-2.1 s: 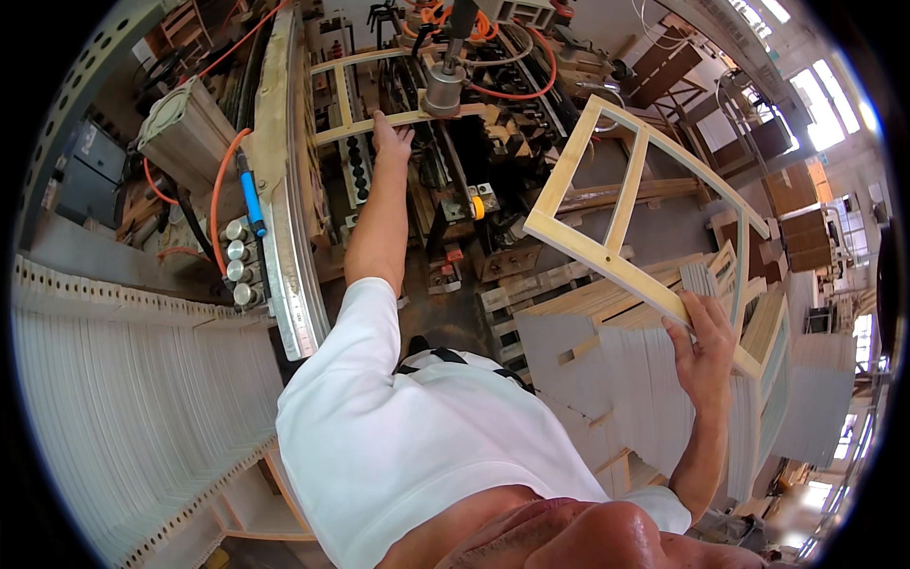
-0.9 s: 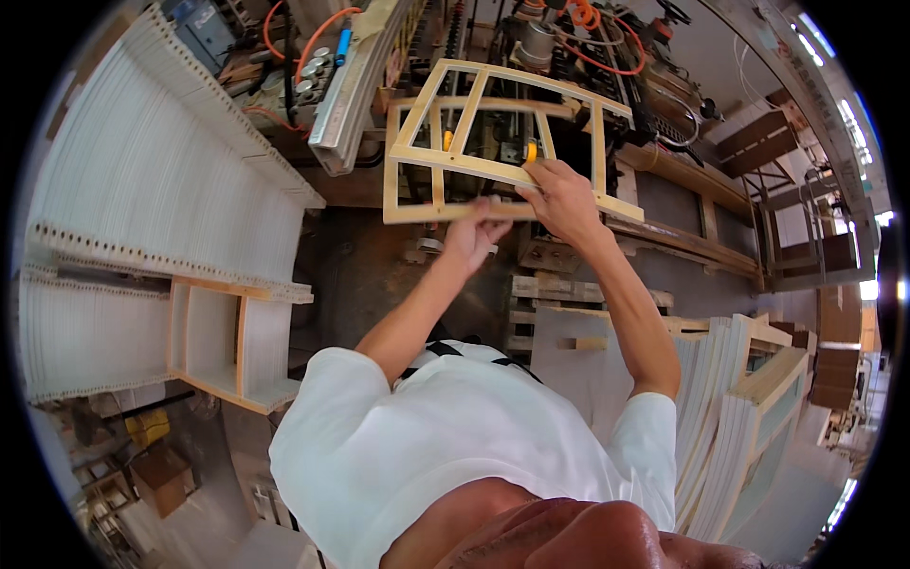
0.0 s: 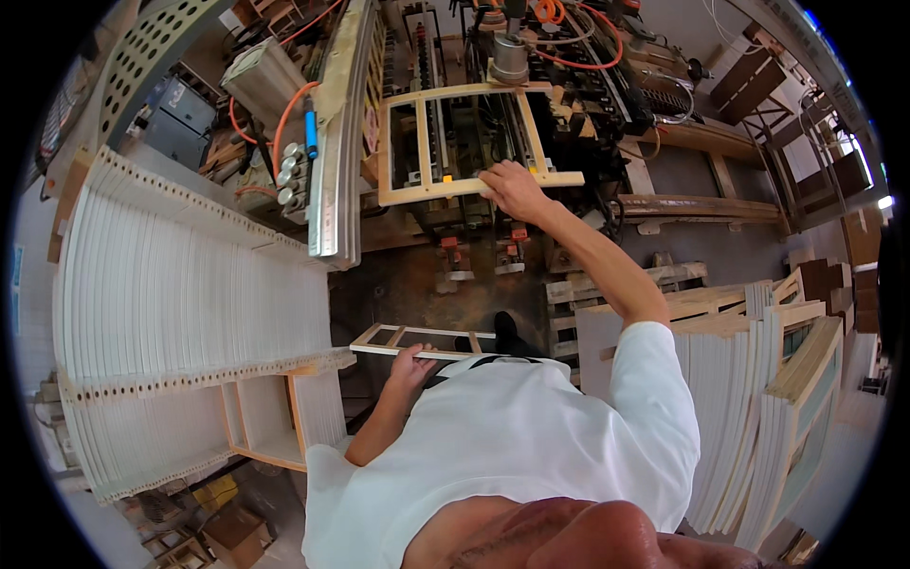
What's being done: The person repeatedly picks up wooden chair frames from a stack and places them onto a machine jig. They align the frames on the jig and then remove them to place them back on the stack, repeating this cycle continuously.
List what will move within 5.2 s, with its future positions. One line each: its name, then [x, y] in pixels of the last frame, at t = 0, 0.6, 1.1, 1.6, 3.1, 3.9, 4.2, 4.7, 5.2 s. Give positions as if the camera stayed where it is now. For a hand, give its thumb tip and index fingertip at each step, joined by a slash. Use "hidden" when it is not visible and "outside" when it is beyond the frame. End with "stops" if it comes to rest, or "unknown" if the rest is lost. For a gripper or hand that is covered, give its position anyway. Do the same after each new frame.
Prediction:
wooden chair frame: [424, 343] [437, 344] [444, 343] [424, 326] [279, 417] stops
wooden chair frame: [469, 141] [453, 76] [439, 72] [441, 72] [462, 75] stops
wooden chair frame: hidden hidden hidden hidden [786, 474] [786, 474] [786, 474] [804, 429] [820, 364]
left hand: [420, 345]/[421, 343] [430, 352]/[431, 350] [439, 350]/[440, 346] [447, 341]/[449, 339] [269, 458]/[269, 450] [303, 409]/[285, 402] [354, 390]/[339, 381] [486, 203]/[476, 193] [458, 98]/[461, 109]
right hand: [487, 194]/[483, 177] [468, 105]/[469, 104] [464, 94]/[463, 93] [464, 90]/[462, 89] [442, 192]/[441, 179] [658, 352]/[662, 334] [757, 442]/[779, 436] [772, 489]/[789, 477] [783, 478]/[804, 463]

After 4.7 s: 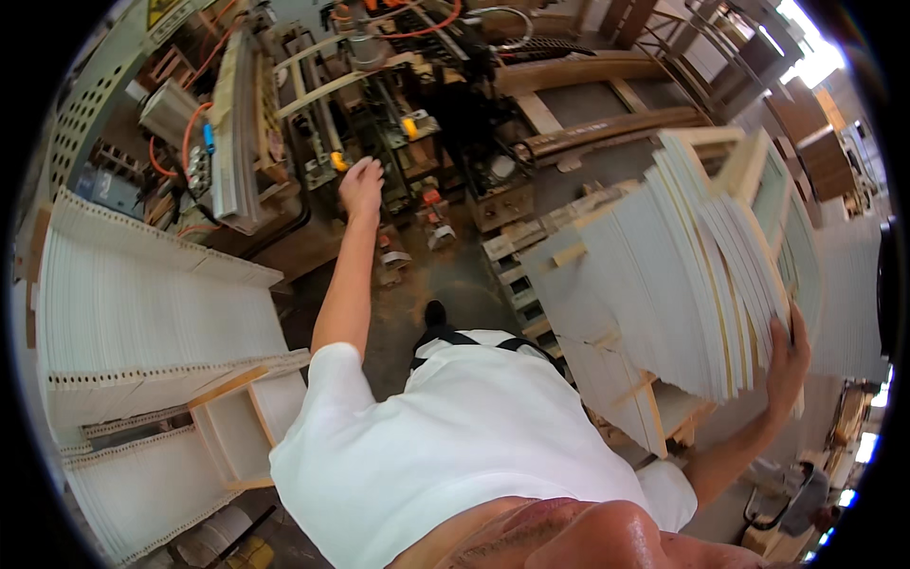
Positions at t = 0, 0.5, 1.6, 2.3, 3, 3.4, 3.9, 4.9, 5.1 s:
wooden chair frame: [334, 68] [334, 68] [339, 88] [368, 184] [361, 311] [361, 319] [377, 315] [332, 319] [316, 348]
wooden chair frame: [779, 242] [744, 150] [500, 91] [361, 134] [337, 100] [324, 75] [314, 74] stops
left hand: [373, 163]/[366, 159] [334, 92]/[342, 102] [336, 111]/[344, 113] [395, 223]/[395, 217] [366, 321]/[368, 319] [367, 329]/[370, 327] [385, 320]/[387, 317] [394, 343]/[386, 341] [386, 389]/[375, 385]
right hand: [778, 318]/[791, 300] [774, 271]/[790, 250] [543, 167]/[541, 133] [398, 171]/[389, 154] [356, 130]/[353, 125] [342, 96]/[342, 94] [339, 91]/[337, 87] [341, 94]/[337, 84] [344, 92]/[338, 78]

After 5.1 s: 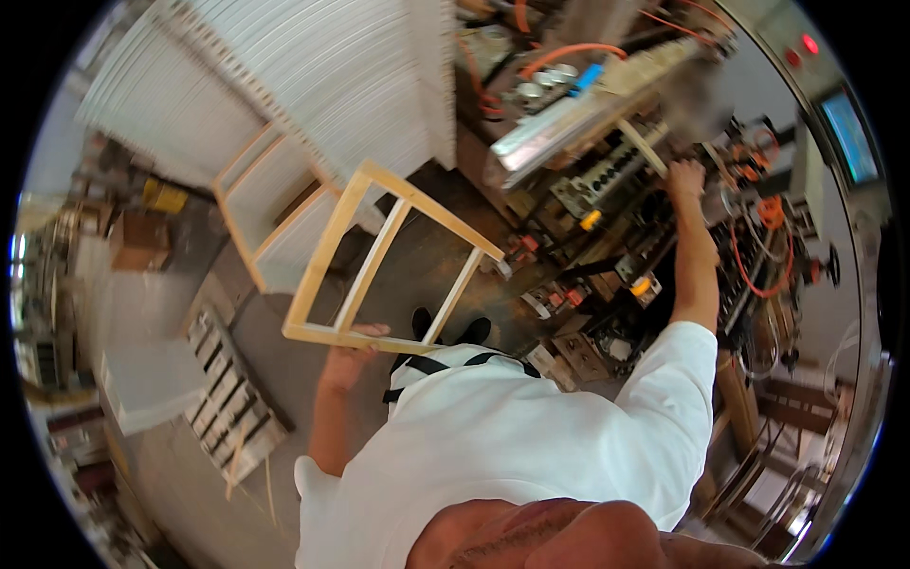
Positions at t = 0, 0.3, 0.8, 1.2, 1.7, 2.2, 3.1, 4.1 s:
wooden chair frame: [391, 260] [261, 263] [284, 197] [279, 203] stops
wooden chair frame: [673, 145] [676, 152] [683, 176] [683, 176] [683, 176] [683, 176] [683, 176] [663, 191]
wooden chair frame: outside outside outside outside outside outside [678, 521] [672, 403]
left hand: [375, 344]/[376, 332] [230, 344]/[231, 319] [228, 209]/[237, 204] [283, 221]/[270, 201] [310, 215]/[301, 190] [513, 289]/[522, 273] [664, 172]/[659, 182] [636, 196]/[637, 200]
right hand: [662, 186]/[676, 175] [667, 166]/[684, 154] [582, 228]/[595, 221] [552, 342]/[565, 333] outside outside outside [615, 469]/[644, 461]

